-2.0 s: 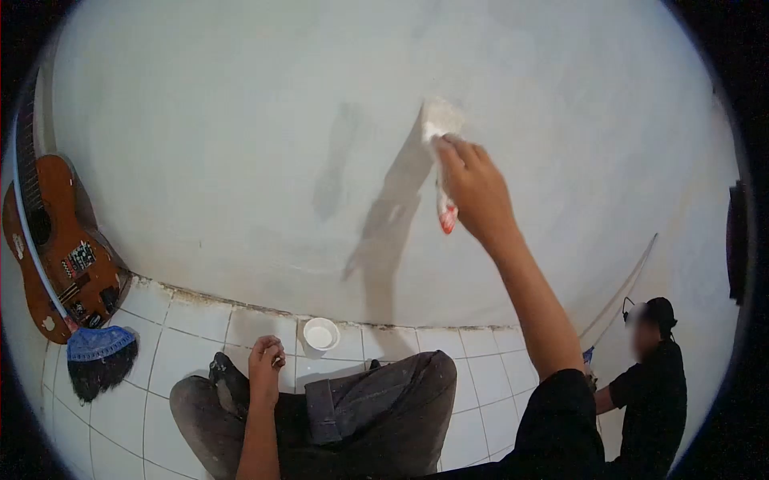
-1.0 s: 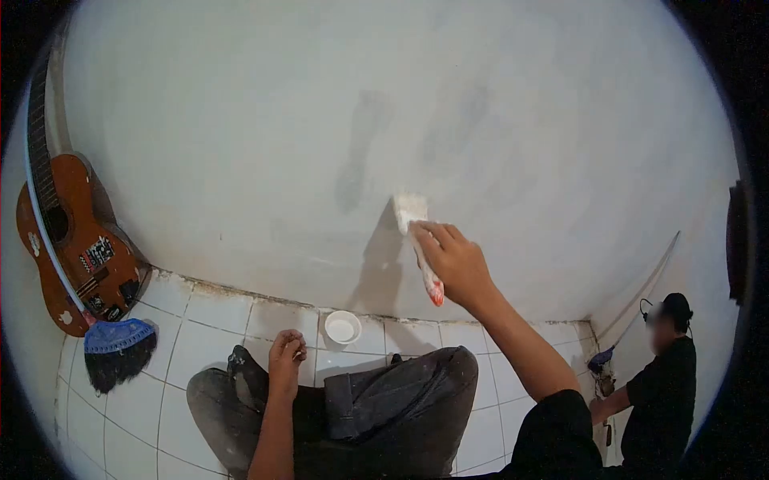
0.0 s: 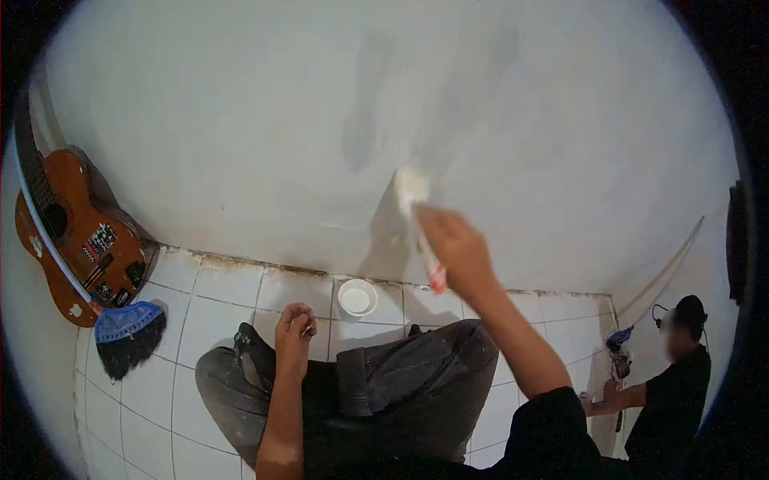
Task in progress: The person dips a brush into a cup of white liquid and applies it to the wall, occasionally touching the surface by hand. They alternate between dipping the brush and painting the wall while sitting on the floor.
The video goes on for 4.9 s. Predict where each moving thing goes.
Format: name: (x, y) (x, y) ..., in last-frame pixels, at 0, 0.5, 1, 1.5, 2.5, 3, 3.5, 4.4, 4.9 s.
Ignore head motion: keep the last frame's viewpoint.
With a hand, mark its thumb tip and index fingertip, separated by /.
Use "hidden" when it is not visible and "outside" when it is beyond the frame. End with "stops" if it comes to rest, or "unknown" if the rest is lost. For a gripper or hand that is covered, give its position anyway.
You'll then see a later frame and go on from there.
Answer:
white paintbrush with red handle tip: (422, 228) (418, 277) (398, 271) (379, 279) (402, 278) (415, 272) (540, 187) (516, 108) (432, 211)
right hand: (432, 238)/(422, 209) (436, 269)/(424, 269) (388, 276)/(392, 271) (372, 284)/(377, 280) (420, 271)/(407, 274) (429, 274)/(418, 273) (527, 182)/(542, 159) (518, 110)/(509, 65) (439, 217)/(417, 188)

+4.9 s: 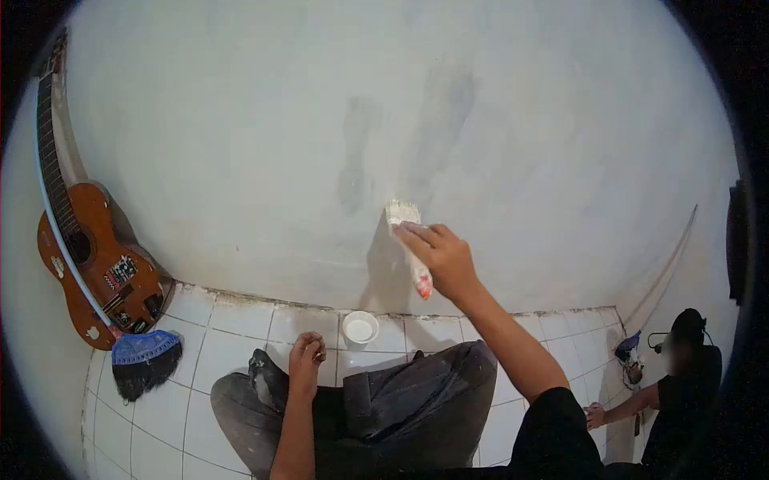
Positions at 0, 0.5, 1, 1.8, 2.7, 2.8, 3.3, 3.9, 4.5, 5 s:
white paintbrush with red handle tip: (411, 245) (467, 118) (414, 239) (406, 272) (404, 310) (403, 311) (399, 296) (381, 305) (390, 312) (381, 314)
right hand: (418, 250)/(398, 228) (469, 115)/(449, 85) (424, 241)/(403, 220) (414, 274)/(402, 250) (411, 304)/(408, 309) (410, 304)/(407, 309) (391, 300)/(397, 306) (369, 317)/(377, 312) (374, 316)/(382, 308) (367, 321)/(376, 315)

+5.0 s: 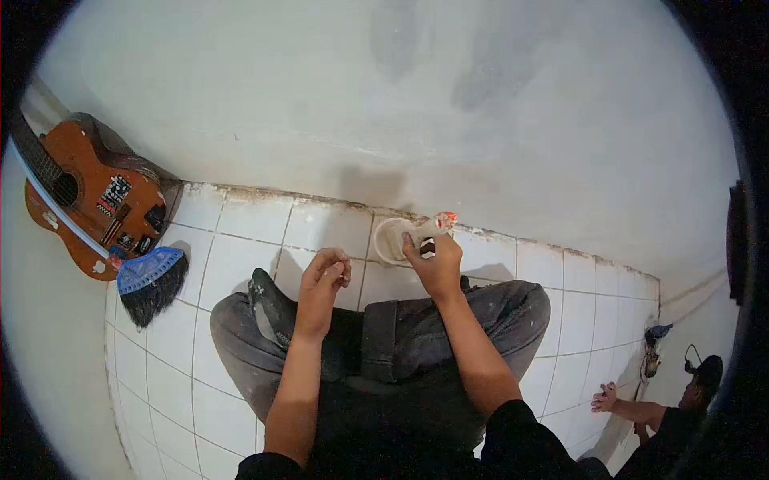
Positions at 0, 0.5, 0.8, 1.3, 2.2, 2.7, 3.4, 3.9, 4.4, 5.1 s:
white paintbrush with red handle tip: (424, 230) (437, 219) (452, 224) (457, 220) (665, 78) hidden (668, 64) (603, 133) hidden (630, 104)
left hand: (341, 264)/(345, 259) (343, 263)/(347, 258) (347, 265)/(350, 259) (351, 264)/(353, 260) (348, 268)/(349, 265) (348, 268)/(349, 263) (348, 268)/(350, 264) (346, 268)/(349, 265) (347, 266)/(348, 266) (345, 255)/(354, 247)
right hand: (404, 238)/(417, 230) (428, 223)/(437, 222) (469, 215)/(462, 220) (472, 217)/(460, 216) (660, 76)/(670, 41) unknown

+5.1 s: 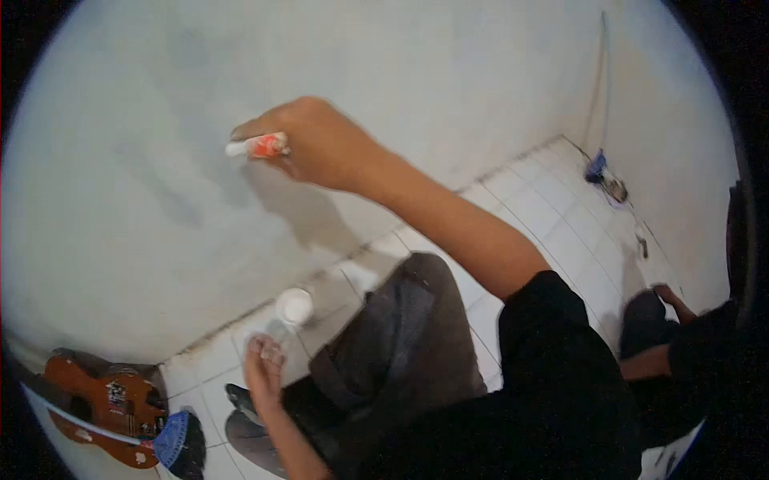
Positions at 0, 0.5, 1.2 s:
white paintbrush with red handle tip: (255, 146) (332, 177) (224, 63)
left hand: (254, 343)/(260, 335) (235, 348)/(234, 342) (245, 342)/(247, 337)
right hand: (266, 164)/(250, 146) (317, 196)/(307, 174) (247, 64)/(218, 50)

